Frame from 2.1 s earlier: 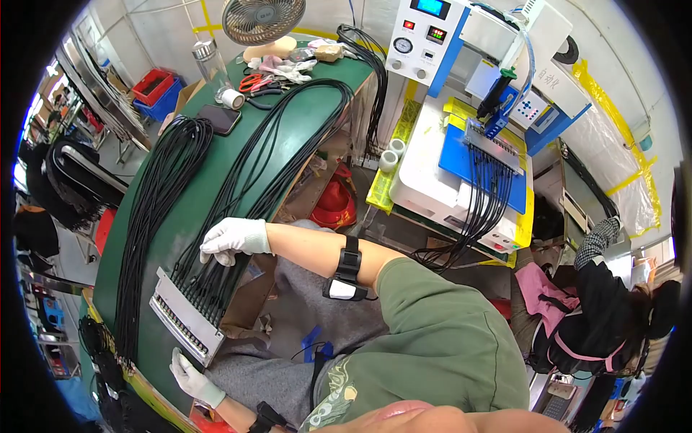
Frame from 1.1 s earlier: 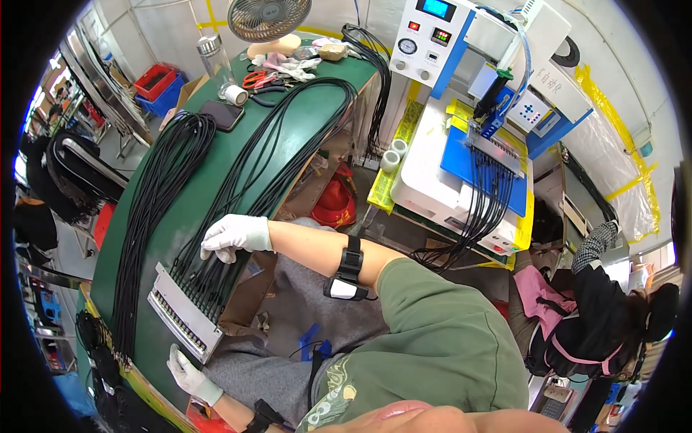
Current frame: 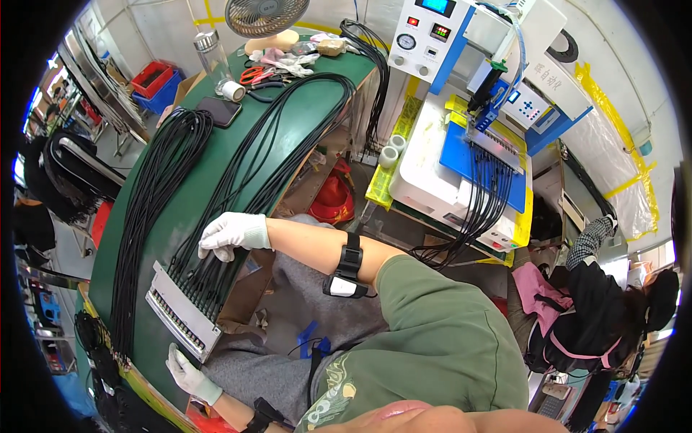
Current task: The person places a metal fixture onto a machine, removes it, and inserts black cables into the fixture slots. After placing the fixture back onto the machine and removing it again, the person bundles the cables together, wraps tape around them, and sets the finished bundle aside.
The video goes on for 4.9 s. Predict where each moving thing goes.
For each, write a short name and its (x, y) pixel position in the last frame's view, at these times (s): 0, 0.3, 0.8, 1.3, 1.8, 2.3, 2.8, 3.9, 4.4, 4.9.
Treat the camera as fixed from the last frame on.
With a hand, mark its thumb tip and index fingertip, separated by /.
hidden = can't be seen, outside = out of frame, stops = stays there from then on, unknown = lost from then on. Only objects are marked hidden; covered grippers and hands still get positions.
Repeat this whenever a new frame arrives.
right hand: (201, 244)/(204, 256) (202, 245)/(205, 257) (202, 244)/(205, 255) (201, 244)/(203, 255) (201, 244)/(203, 255) (213, 238)/(214, 247) (221, 223)/(220, 234) stops

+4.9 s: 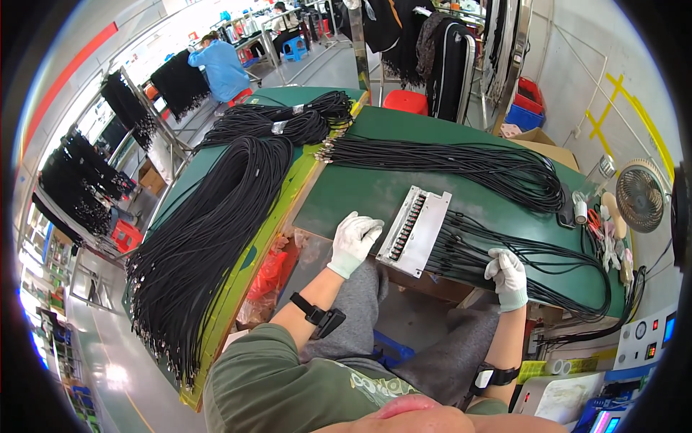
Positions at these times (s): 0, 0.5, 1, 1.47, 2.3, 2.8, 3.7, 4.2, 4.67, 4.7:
slotted metal cable fixture: (596, 430) (596, 430) (596, 430) (596, 430) (596, 430) (596, 430) outside outside (508, 349) (498, 336)
bunch of black cables: outside outside outside outside outside outside outside outside (522, 406) (517, 395)
left hand: (378, 230)/(379, 224) (379, 231)/(381, 224) (381, 231)/(381, 225) (381, 231)/(381, 225) (364, 225)/(367, 221) (361, 217)/(363, 212) (383, 263)/(392, 273) (419, 322)/(426, 320) (429, 338)/(449, 311) (427, 334)/(446, 308)
right hand: (502, 253)/(490, 252) (504, 253)/(492, 252) (504, 253)/(492, 252) (504, 252)/(492, 252) (488, 251)/(477, 248) (484, 243)/(472, 242) outside outside (530, 340)/(531, 340) (526, 323)/(526, 324)

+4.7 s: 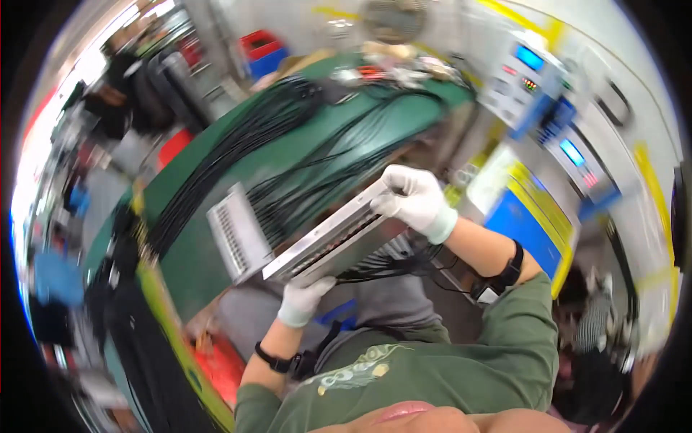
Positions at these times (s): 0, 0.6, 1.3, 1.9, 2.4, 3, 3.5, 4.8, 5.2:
slotted metal cable fixture: (239, 233) (237, 224) (536, 114) (549, 218) (539, 219) (543, 220) (550, 201) stops
slotted metal cable fixture: (333, 240) (259, 249) (252, 220) (247, 216) (244, 219) (242, 221) (241, 220) (255, 220) (256, 226)
bunch of black cables: (335, 157) (374, 139) (485, 178) (519, 261) (510, 269) (516, 266) (524, 246) stops
bunch of black cables: (389, 263) (307, 273) (336, 258) (341, 256) (340, 257) (340, 258) (342, 256) (334, 248) (323, 253)
left hand: (331, 282)/(322, 252) (262, 280)/(263, 261) (228, 247)/(232, 233) (220, 238)/(227, 229) (216, 242)/(225, 232) (216, 243)/(223, 232) (215, 241)/(225, 233) (234, 257)/(213, 240) (155, 298)/(162, 256)
right hand: (366, 198)/(372, 197) (219, 218)/(231, 199) (604, 109)/(586, 100) (570, 225)/(564, 237) (556, 227)/(561, 235) (557, 238)/(561, 244) (536, 293)/(555, 279) (286, 197)/(296, 195) (262, 294)/(243, 263)

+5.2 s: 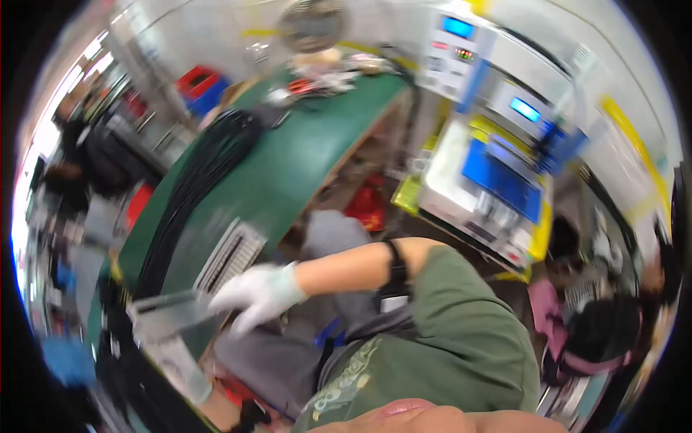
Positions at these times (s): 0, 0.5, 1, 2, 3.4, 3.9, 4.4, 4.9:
slotted metal cable fixture: (222, 271) (233, 269) (232, 269) (224, 270) (210, 282) (215, 279) stops
bunch of black cables: (301, 273) (310, 273) (282, 283) (279, 336) hidden hidden hidden hidden
left hand: (152, 359)/(147, 319) (219, 335)/(183, 324) (233, 313)/(197, 292) (248, 342)/(247, 294) (216, 355)/(212, 355) (135, 373)/(140, 387) (127, 394)/(129, 389) (130, 401)/(130, 394)
right hand: (240, 335)/(217, 309) (289, 269)/(298, 274) (245, 277)/(242, 293) (292, 356)/(300, 351) (237, 263)/(211, 249) (229, 260)/(212, 245) (230, 252)/(214, 244) (228, 251)/(215, 244)

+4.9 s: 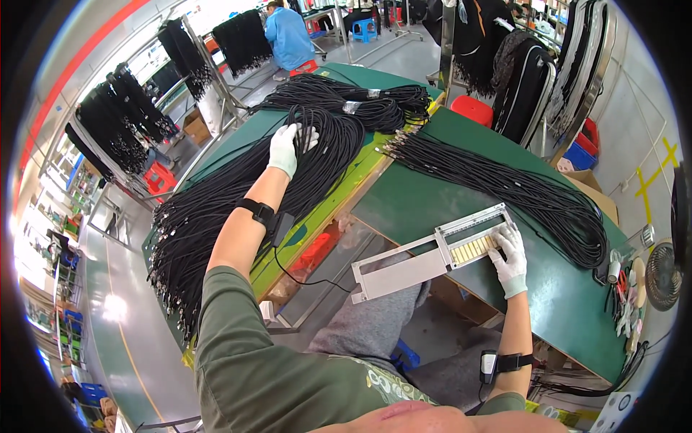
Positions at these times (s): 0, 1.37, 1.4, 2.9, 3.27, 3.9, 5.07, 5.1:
bunch of black cables: (272, 165) (255, 227) (258, 228) (419, 222) (532, 286) (547, 304) stops
left hand: (293, 124)/(301, 124) (336, 239)/(326, 236) (338, 249)/(330, 243) (227, 147)/(244, 138) (441, 199)/(451, 202) (480, 247)/(489, 246) (428, 277)/(435, 245) (430, 271)/(436, 243)
right hand: (490, 252)/(495, 235) (342, 245)/(333, 236) (336, 242)/(327, 235) (591, 283)/(589, 272) (609, 342)/(609, 340) (492, 277)/(501, 255) (495, 260)/(499, 253) (498, 258)/(502, 251)

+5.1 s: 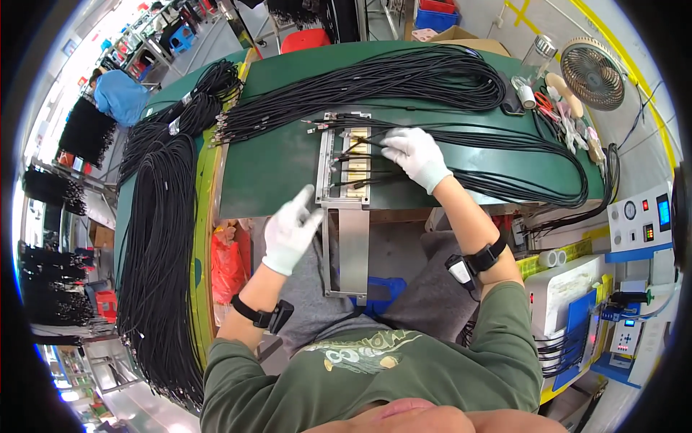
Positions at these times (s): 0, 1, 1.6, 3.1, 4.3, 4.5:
bunch of black cables: (470, 162) (485, 162) (461, 162) (496, 163) (465, 162) (464, 162)
left hand: (320, 217)/(309, 188) (316, 192)/(315, 192) (319, 192)/(317, 184) (333, 199)/(332, 183) (316, 181)/(315, 174) (317, 182)/(316, 174)
right hand: (381, 158)/(383, 149) (340, 201)/(344, 192) (374, 189)/(376, 184) (364, 153)/(371, 149) (376, 179)/(379, 177) (378, 180)/(382, 178)

